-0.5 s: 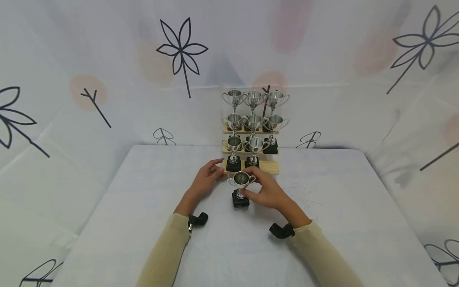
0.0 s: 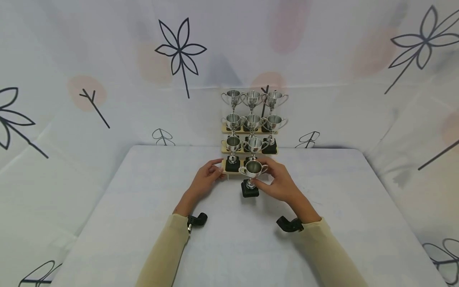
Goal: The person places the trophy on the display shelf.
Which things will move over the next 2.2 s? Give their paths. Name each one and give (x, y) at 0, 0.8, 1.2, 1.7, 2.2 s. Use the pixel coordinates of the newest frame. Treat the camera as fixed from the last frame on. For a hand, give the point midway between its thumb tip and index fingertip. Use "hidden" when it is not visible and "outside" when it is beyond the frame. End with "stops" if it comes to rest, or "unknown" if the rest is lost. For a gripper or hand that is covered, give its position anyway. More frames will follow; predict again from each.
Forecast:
small silver trophy with black base: (252, 178) (266, 167) (271, 160) (273, 157) (273, 156)
right hand: (258, 174) (275, 162) (280, 156) (283, 152) (282, 152)

